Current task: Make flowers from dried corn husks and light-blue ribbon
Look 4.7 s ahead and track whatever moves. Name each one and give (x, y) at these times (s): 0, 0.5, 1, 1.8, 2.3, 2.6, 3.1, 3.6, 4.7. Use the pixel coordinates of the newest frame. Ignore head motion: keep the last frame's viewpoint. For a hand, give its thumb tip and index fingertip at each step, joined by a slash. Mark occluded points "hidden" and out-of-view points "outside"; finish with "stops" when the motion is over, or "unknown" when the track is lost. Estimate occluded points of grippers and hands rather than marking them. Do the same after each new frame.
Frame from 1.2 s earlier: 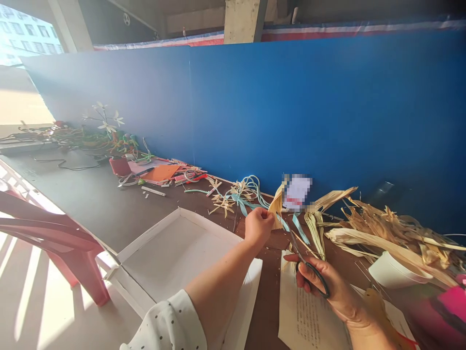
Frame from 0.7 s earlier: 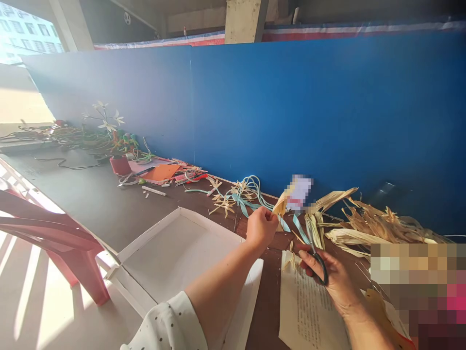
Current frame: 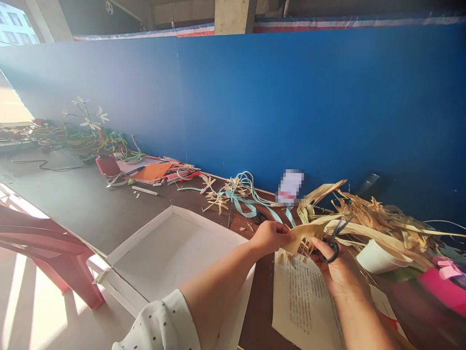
black-handled scissors: (333, 241) (332, 241) (331, 240) (294, 252) (293, 253) (294, 254) (295, 253) (298, 251) (300, 248)
dried corn husk piece: (306, 233) (305, 233) (304, 233) (279, 204) (279, 199) (278, 201) (274, 204) (276, 205) (276, 207)
left hand: (296, 238)/(291, 240) (298, 240)/(288, 241) (299, 243)/(289, 241) (271, 215)/(270, 217) (268, 210)/(268, 213) (271, 212)/(270, 215) (275, 219)/(271, 218) (280, 220)/(277, 219) (285, 222)/(281, 223)
right hand: (311, 236)/(318, 238) (312, 237)/(316, 237) (310, 236)/(315, 236) (291, 253)/(280, 249) (284, 254)/(276, 251) (285, 254)/(276, 250) (285, 250)/(277, 243) (287, 247)/(281, 243) (289, 245)/(282, 244)

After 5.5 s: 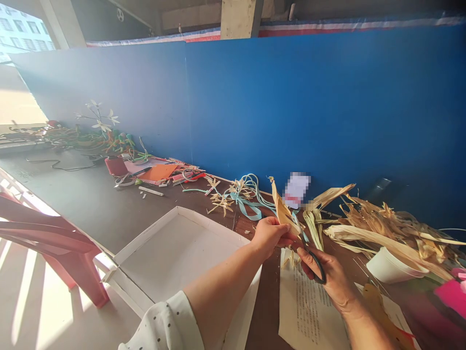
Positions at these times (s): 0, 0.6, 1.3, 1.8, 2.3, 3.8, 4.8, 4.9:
dried corn husk piece: (282, 211) (284, 210) (285, 210) (288, 212) (288, 211) (294, 214) stops
right hand: (298, 250)/(303, 268) (298, 252)/(289, 252) (296, 254)/(289, 250) (297, 253)/(288, 249) (296, 253)/(289, 251) stops

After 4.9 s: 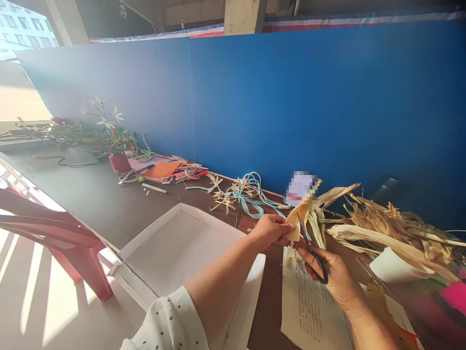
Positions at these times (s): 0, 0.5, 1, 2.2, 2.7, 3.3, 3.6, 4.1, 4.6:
right hand: (299, 253)/(294, 250) (299, 248)/(299, 254) (297, 250)/(299, 257) (297, 250)/(297, 253) (297, 251)/(300, 257) (297, 253)/(301, 260) (298, 253)/(297, 251) stops

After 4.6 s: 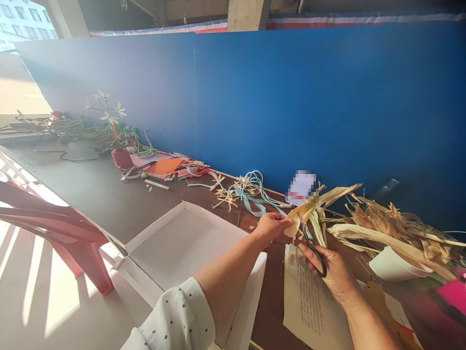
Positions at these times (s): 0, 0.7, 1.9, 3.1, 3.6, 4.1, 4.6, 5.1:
left hand: (296, 220)/(289, 226) (302, 226)/(291, 229) (299, 230)/(290, 229) (293, 224)/(289, 225) stops
right hand: (298, 251)/(297, 249) (299, 250)/(298, 250) (302, 248)/(305, 260) (296, 251)/(290, 249) stops

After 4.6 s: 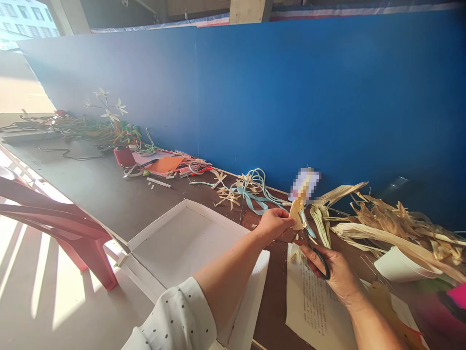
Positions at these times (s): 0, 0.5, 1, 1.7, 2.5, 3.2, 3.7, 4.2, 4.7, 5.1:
dried corn husk piece: (299, 207) (299, 207) (299, 208) (293, 208) (290, 215) stops
left hand: (296, 221)/(292, 222) (299, 223)/(293, 225) (300, 224)/(294, 224) (293, 218)/(289, 221) (294, 216)/(289, 213) (290, 209)/(287, 212) stops

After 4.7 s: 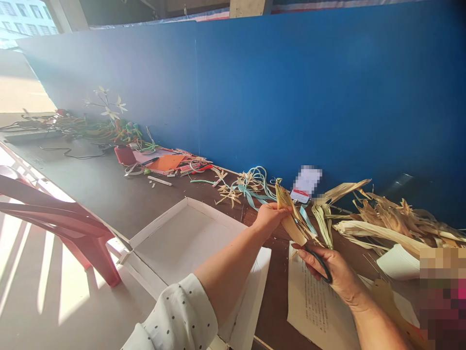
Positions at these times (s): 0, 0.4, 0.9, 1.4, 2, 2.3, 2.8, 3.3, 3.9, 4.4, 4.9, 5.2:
black-handled scissors: (316, 256) (315, 255) (314, 255) (316, 255) (316, 254) (316, 254) (318, 250) (332, 246) (332, 247) (332, 245) (337, 241) (336, 239)
dried corn husk piece: (291, 215) (290, 215) (289, 214) (292, 215) (291, 216) (291, 215) (288, 213) (299, 225) (302, 229) (302, 229) (300, 225) (297, 222)
left hand: (294, 209)/(292, 211) (294, 208)/(291, 211) (293, 207)/(292, 210) (295, 208)/(294, 212) (294, 208)/(292, 213) (294, 207)/(292, 213) (290, 204)/(288, 210) (302, 216)/(298, 222) (306, 220)/(303, 224) (306, 220)/(304, 225) (304, 218)/(302, 222) (301, 214)/(299, 218)
right hand: (299, 251)/(291, 251) (298, 251)/(293, 253) (297, 250)/(293, 250) (298, 251)/(294, 254) (298, 252)/(301, 260) (298, 252)/(297, 255) (304, 247)/(300, 243) (313, 243)/(311, 231) (312, 244)/(310, 232) (313, 244)/(312, 229) (316, 240)/(321, 223) (313, 239)/(319, 223)

